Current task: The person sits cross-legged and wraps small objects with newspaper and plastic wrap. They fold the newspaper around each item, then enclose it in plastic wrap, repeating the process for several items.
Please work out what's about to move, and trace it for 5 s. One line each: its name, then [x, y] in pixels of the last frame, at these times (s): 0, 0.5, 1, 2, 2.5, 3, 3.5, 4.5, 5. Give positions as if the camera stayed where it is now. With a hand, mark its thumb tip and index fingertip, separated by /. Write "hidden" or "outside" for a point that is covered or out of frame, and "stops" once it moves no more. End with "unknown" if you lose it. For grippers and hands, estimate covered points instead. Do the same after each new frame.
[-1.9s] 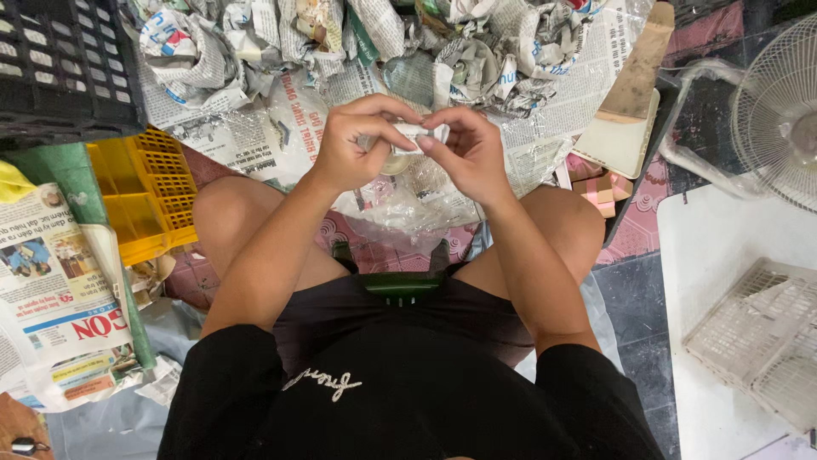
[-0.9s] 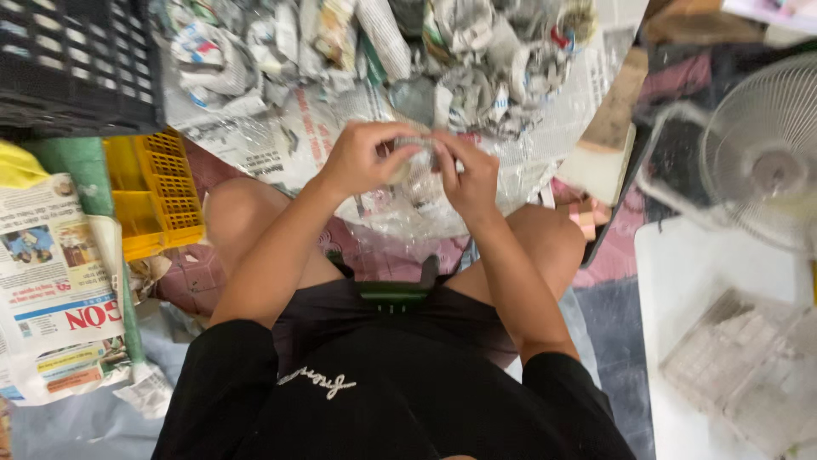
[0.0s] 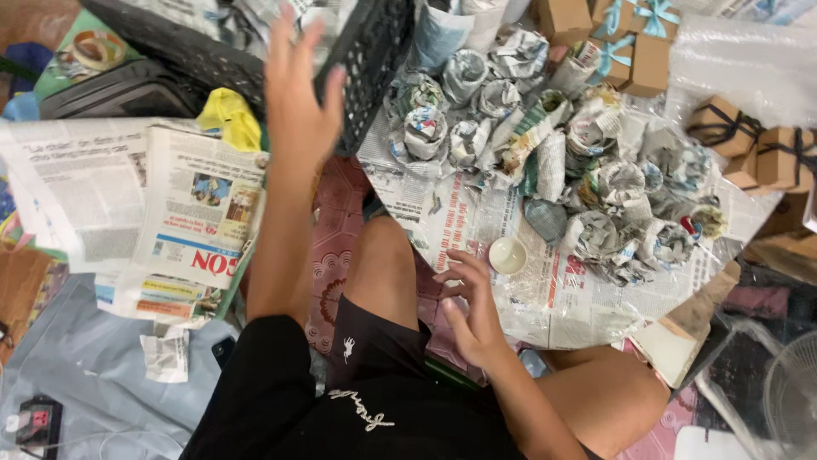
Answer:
newspaper sheet with blue headline: [592, 236] [592, 236] [592, 248] [564, 241] [559, 274] [533, 230] [495, 220] [532, 265] [538, 272]
small white cup: hidden hidden hidden hidden hidden [556, 257] [533, 259] [540, 281] [535, 281]
crumpled newspaper scrap with red headline: hidden hidden hidden hidden hidden [565, 260] [534, 256] [540, 280] [536, 280]
left hand: [341, 75]/[321, 24] [547, 229]/[569, 209] [539, 262]/[564, 248] [530, 241]/[533, 204] [542, 265]/[554, 233] [496, 201]/[521, 190] [476, 178]/[508, 172] [513, 218]/[543, 244] [519, 234]/[544, 254]
right hand: [447, 301]/[453, 265] [507, 287]/[513, 264] [551, 272]/[568, 251] [547, 281]/[557, 266] [558, 269]/[566, 264] [577, 266]/[587, 252] [550, 264]/[560, 253] [555, 282]/[567, 270] [552, 285]/[562, 273]

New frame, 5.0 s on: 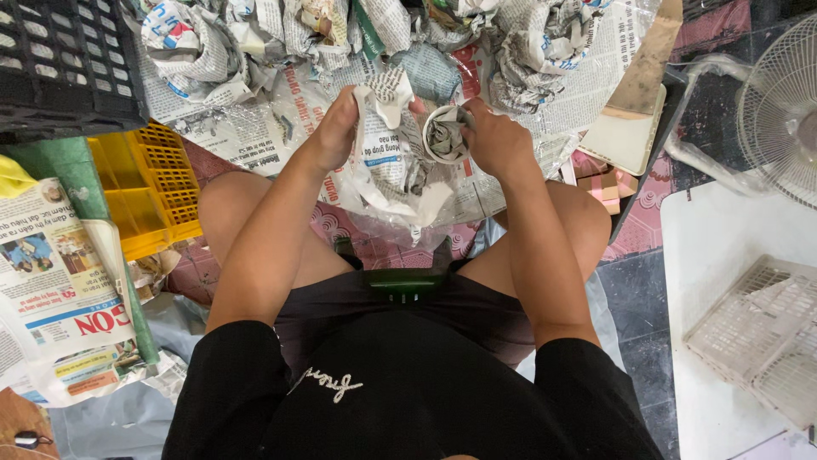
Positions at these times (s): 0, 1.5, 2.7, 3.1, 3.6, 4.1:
newspaper sheet with blue headline: [386, 147] [408, 152] [440, 92] [415, 112] [417, 107] [430, 141]
left hand: [347, 107]/[413, 107] [392, 100]/[400, 89] [411, 130]/[407, 96] [385, 113]/[384, 91] [384, 109]/[382, 98] [390, 135]/[384, 125]
right hand: [464, 129]/[471, 109] [469, 104]/[463, 93] [500, 94]/[501, 77] [471, 115]/[470, 82] [480, 103]/[478, 78] [486, 114]/[484, 118]

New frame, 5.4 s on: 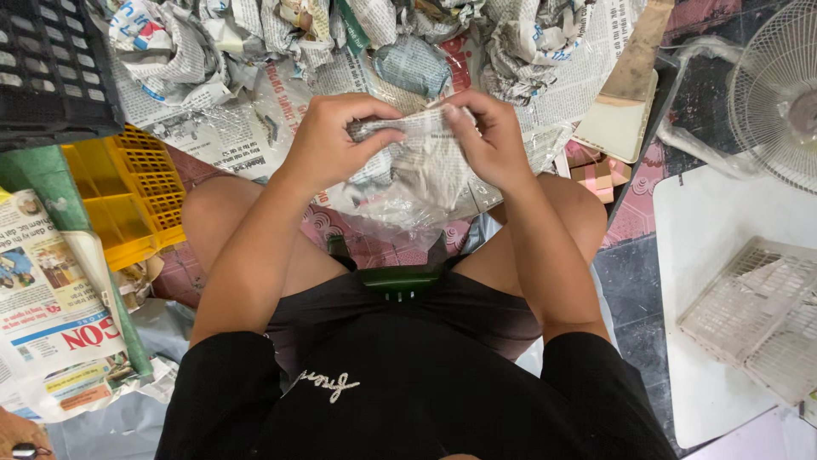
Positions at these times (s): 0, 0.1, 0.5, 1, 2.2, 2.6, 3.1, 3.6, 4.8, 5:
newspaper sheet with blue headline: [415, 143] [414, 148] [422, 146] [423, 130] [406, 92] [409, 92] [409, 82] [413, 86] [406, 138] [404, 145]
left hand: [402, 139]/[399, 120] [401, 135]/[398, 115] [404, 139]/[402, 118] [409, 140]/[406, 118] [387, 105]/[382, 89] [384, 105]/[379, 84] [375, 93]/[373, 75] [374, 89]/[378, 77] [383, 126]/[388, 103] [397, 136]/[393, 119]
right hand: [448, 118]/[444, 106] [447, 120]/[447, 101] [429, 150]/[434, 90] [463, 105]/[462, 87] [433, 120]/[434, 93] [438, 115]/[443, 90] [444, 108]/[444, 88] [444, 106]/[440, 97] [432, 128]/[443, 82] [422, 134]/[441, 69]

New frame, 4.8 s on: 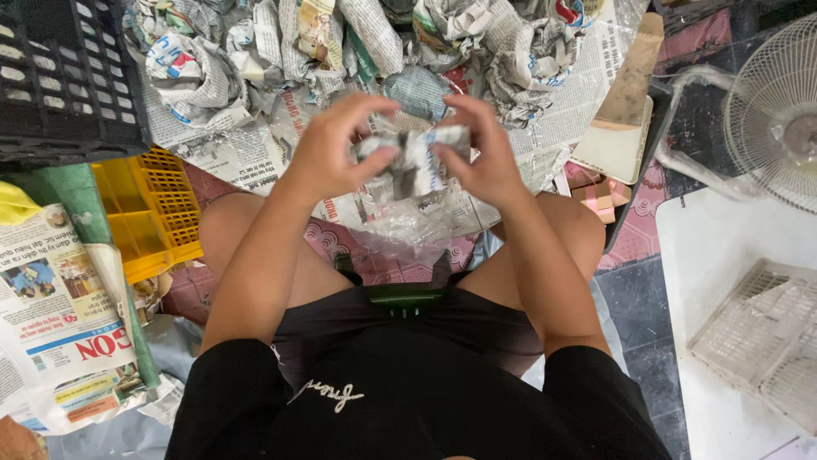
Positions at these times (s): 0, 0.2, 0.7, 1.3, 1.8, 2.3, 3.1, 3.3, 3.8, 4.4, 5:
newspaper sheet with blue headline: [414, 158] [412, 165] [413, 163] [421, 161] [413, 171] [426, 124] [423, 135] [427, 148] [429, 145] [430, 134] [426, 139]
left hand: [392, 147]/[397, 127] [405, 157]/[402, 141] [411, 165]/[397, 148] [408, 170]/[405, 157] [406, 157]/[405, 157] [413, 139]/[416, 125] [391, 130]/[401, 118] [380, 128]/[397, 133] [389, 137]/[408, 98] [409, 133]/[406, 121] [382, 138]/[402, 127]
right hand: [437, 149]/[448, 107] [428, 155]/[446, 96] [427, 139]/[434, 129] [447, 131]/[452, 131] [441, 135]/[439, 128] [433, 149]/[449, 96] [453, 131]/[449, 114] [464, 135]/[447, 128] [483, 140]/[447, 138] [443, 142]/[446, 110] [463, 140]/[447, 134]

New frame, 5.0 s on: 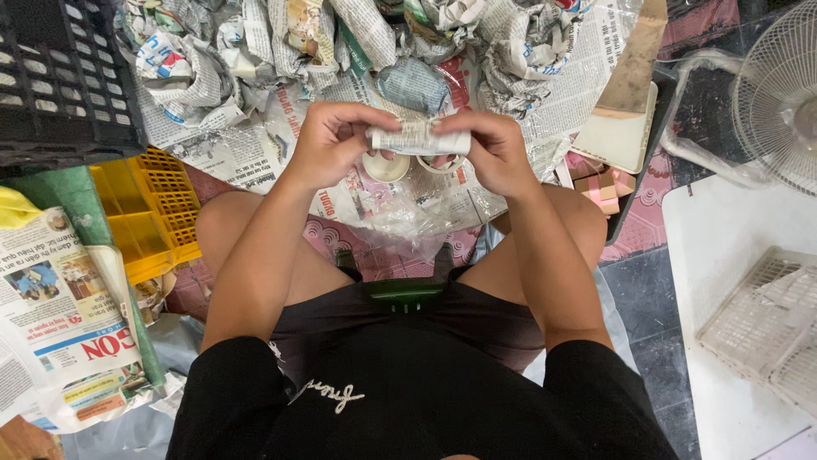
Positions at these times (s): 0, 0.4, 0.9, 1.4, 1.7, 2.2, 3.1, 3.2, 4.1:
newspaper sheet with blue headline: [419, 138] [409, 149] [409, 154] [409, 142] [408, 132] [405, 140] [125, 182] outside hidden
left hand: [375, 138]/[394, 126] [375, 146]/[395, 133] [404, 159]/[420, 131] [386, 136]/[403, 138] [400, 141]/[403, 108] [401, 135]/[407, 119] [125, 199]/[87, 198] outside [387, 139]/[391, 100]
right hand: [456, 138]/[439, 132] [439, 160]/[437, 154] [420, 158]/[436, 113] [411, 154]/[415, 113] [410, 147]/[411, 115] [415, 145]/[417, 133] [339, 236]/[326, 184] [307, 263]/[287, 214] [393, 202]/[388, 190]

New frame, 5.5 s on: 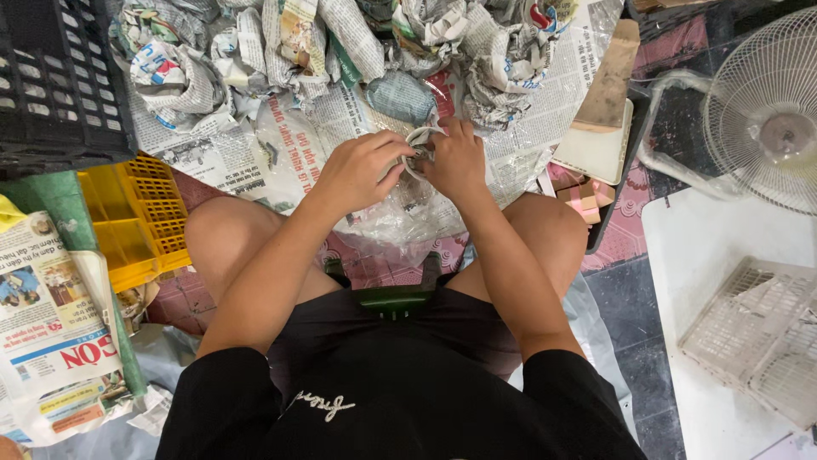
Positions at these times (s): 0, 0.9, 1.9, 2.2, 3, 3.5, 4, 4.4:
crumpled newspaper scrap with red headline: [424, 151] [420, 132] [417, 150] [416, 152] [395, 139] [383, 159] stops
left hand: [400, 167]/[408, 154] [410, 169]/[400, 106] [392, 145]/[385, 113] [397, 161]/[397, 132] [374, 151]/[370, 128] [366, 144]/[350, 99] [372, 150]/[372, 139] [367, 169]/[365, 156]
right hand: [423, 166]/[432, 149] [425, 146]/[432, 122] [447, 145]/[446, 103] [465, 139]/[461, 103] [426, 134]/[429, 120] [423, 144]/[431, 127] [432, 142]/[434, 125] [454, 147]/[436, 144]

